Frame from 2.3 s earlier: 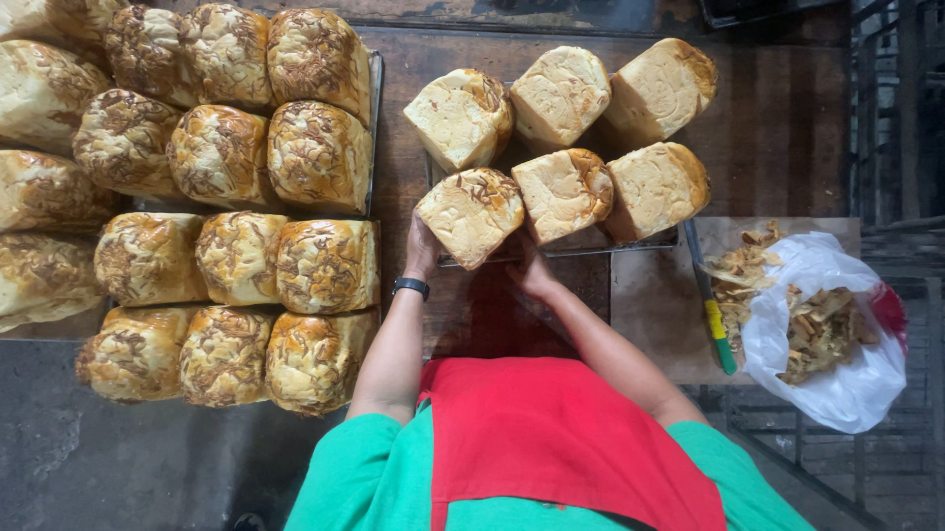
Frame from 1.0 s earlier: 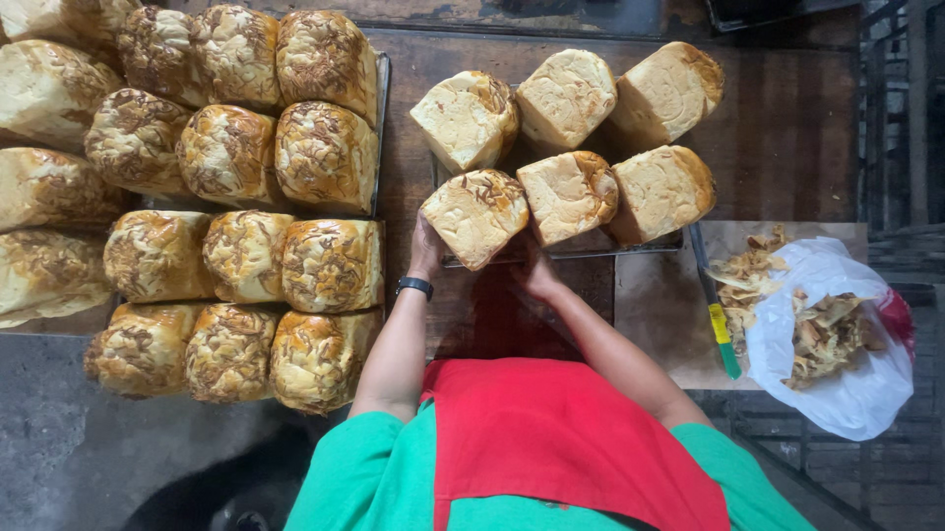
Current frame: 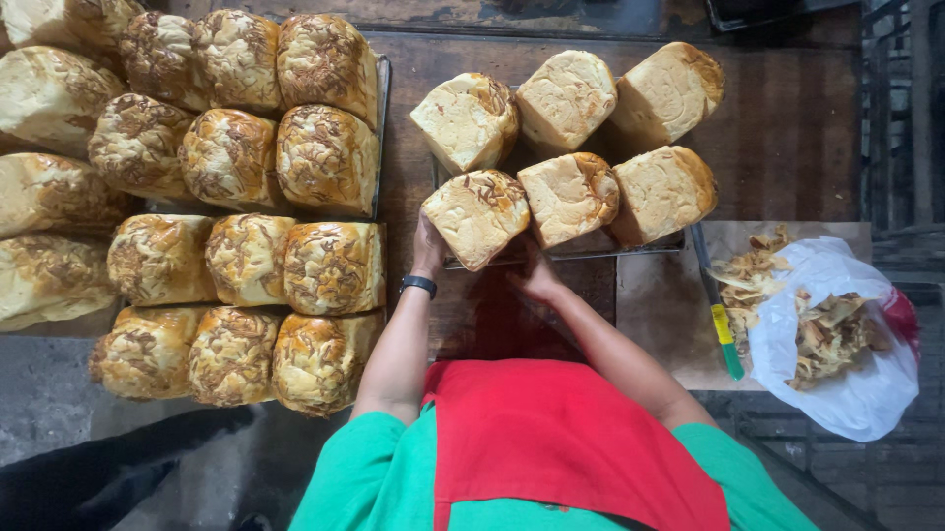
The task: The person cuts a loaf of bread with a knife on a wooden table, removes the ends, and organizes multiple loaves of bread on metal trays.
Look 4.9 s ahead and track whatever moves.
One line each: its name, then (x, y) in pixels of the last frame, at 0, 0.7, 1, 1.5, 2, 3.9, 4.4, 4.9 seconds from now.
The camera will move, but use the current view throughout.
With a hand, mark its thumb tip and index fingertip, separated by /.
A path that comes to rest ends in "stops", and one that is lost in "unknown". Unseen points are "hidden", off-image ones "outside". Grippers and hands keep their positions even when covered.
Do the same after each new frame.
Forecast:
metal tray of trimmed loaves: (560, 177) (560, 177) (560, 177) (557, 179) (558, 179) outside outside outside
left hand: (425, 213)/(439, 198) (421, 215)/(436, 198) (424, 241)/(418, 232) (446, 268)/(434, 255) (447, 260)/(437, 242) unknown
right hand: (507, 274)/(518, 232) (505, 271)/(516, 231) (558, 291)/(554, 289) (672, 255)/(670, 245) (685, 231)/(681, 225) outside outside outside

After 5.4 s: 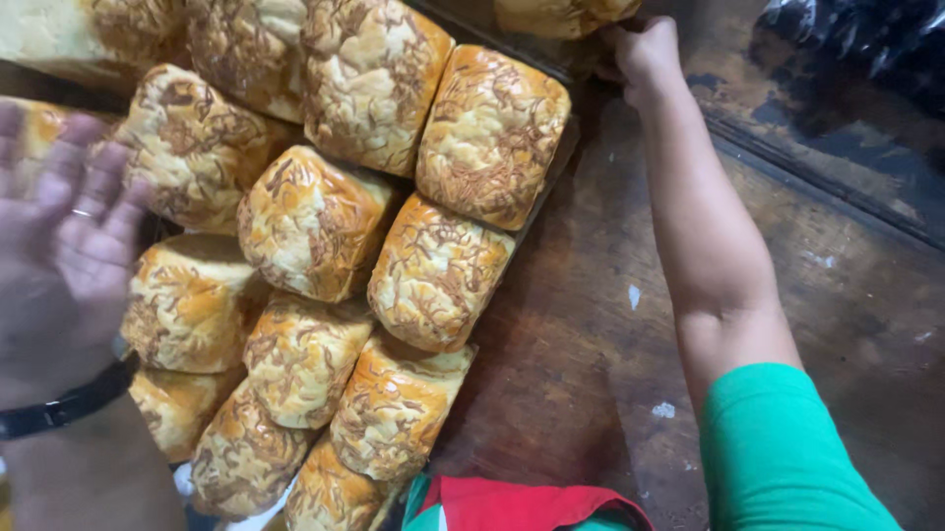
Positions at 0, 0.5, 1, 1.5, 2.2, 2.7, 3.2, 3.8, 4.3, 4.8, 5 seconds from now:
metal tray of trimmed loaves: (546, 32) (570, 32) (581, 20) (565, 20) outside hidden hidden hidden hidden hidden hidden
metal tray of golden loaves: (288, 398) (288, 398) (288, 398) (288, 398) (288, 398) (288, 398) (288, 398) (239, 401) (223, 437) (344, 500) (439, 508)
left hand: (61, 200)/(9, 131) (478, 184)/(494, 121) (391, 210)/(411, 153) (374, 228)/(394, 172) (349, 316)/(371, 252) outside/(104, 528) (176, 496)/(170, 480) (106, 413)/(109, 392) (109, 479)/(144, 437) (235, 518)/(260, 490) (311, 516)/(327, 502)
right hand: (602, 23)/(599, 18) (641, 40)/(648, 25) (629, 12)/(627, 4) (612, 13)/outside (625, 56)/(664, 13) (618, 314)/(623, 291) (474, 417)/(473, 398) (349, 492)/(345, 472) (361, 511)/(368, 496) outside outside

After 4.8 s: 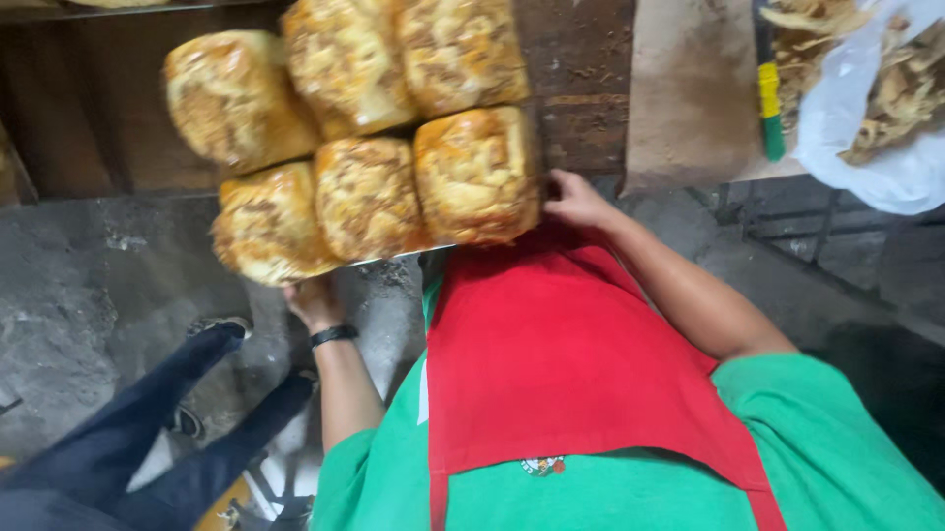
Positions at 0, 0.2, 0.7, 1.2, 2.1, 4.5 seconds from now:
metal tray of golden loaves: (362, 140) (465, 106) (543, 76) (587, 60) stops
metal tray of golden loaves: outside outside outside outside (258, 33) (267, 56)
left hand: (286, 276)/(298, 249) (365, 251)/(374, 237) (417, 230)/(409, 220) (185, 72)/(186, 69) (175, 53)/(179, 54) (200, 278)/(182, 281)
right hand: (543, 206)/(534, 180) (629, 188)/(621, 166) (674, 159)/(665, 143) (747, 50)/(747, 36) (561, 80)/(557, 57) (46, 13)/(49, 11)

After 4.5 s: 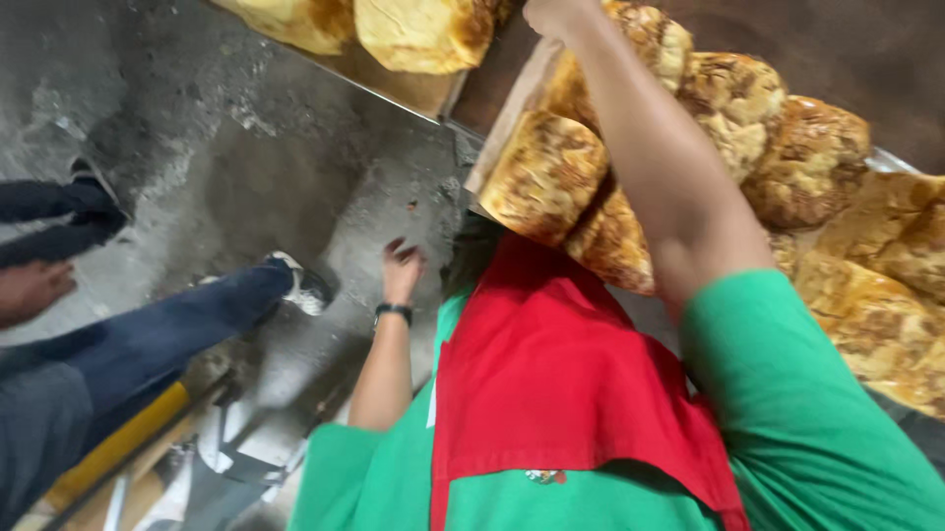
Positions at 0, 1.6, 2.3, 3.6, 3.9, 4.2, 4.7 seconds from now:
metal tray of golden loaves: (672, 177) (652, 469) stops
golden crusted bread loaf: outside outside outside (709, 363) (681, 363) (691, 373) (762, 413)
white plastic bag of crusts: hidden hidden (930, 494) outside stops
left hand: (421, 248)/(402, 235) (413, 246)/(409, 228) (476, 291)/(477, 279) (693, 414)/(721, 379) (707, 413)/(703, 355) (722, 430)/(729, 370) (731, 489)/(760, 443)
right hand: (526, 7)/(529, 6) outside (898, 421)/(903, 416) (745, 400)/(737, 381) (730, 392)/(730, 370) (733, 403)/(698, 374) (790, 485)/(794, 450)

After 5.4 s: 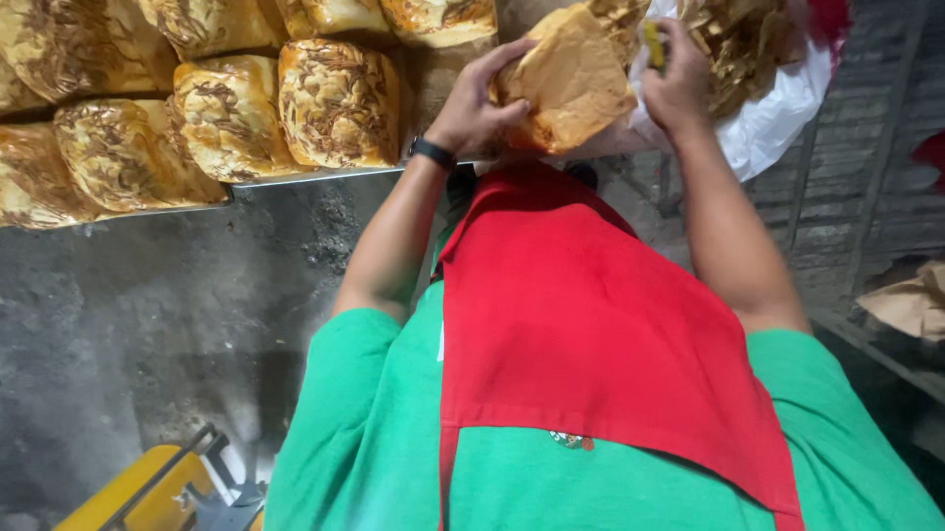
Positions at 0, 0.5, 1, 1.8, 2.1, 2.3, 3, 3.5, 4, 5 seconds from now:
golden crusted bread loaf: (564, 81) (537, 47) (533, 33) (553, 27) (557, 15) (564, 19) (541, 28) (543, 28) (538, 22) (577, 25)
knife with yellow-green handle: (651, 35) (601, 50) (604, 39) (620, 29) (675, 66) outside (704, 16) (597, 87) (622, 91) (658, 59)
left hand: (523, 109)/(534, 46) (517, 70)/(491, 13) (515, 68)/(490, 10) (522, 71)/(502, 11) (520, 68)/(501, 7) (523, 74)/(506, 13) (538, 104)/(497, 11) (535, 100)/(495, 12) (533, 101)/(493, 18) (532, 127)/(475, 28)
right hand: (647, 62)/(653, 22) (637, 88)/(642, 61) (645, 84)/(650, 57) (651, 77)/(662, 45) (686, 106)/(695, 89) (599, 15)/(601, 15) (700, 38)/(726, 27) (626, 132)/(646, 114) (656, 130)/(671, 118) (643, 89)/(648, 70)

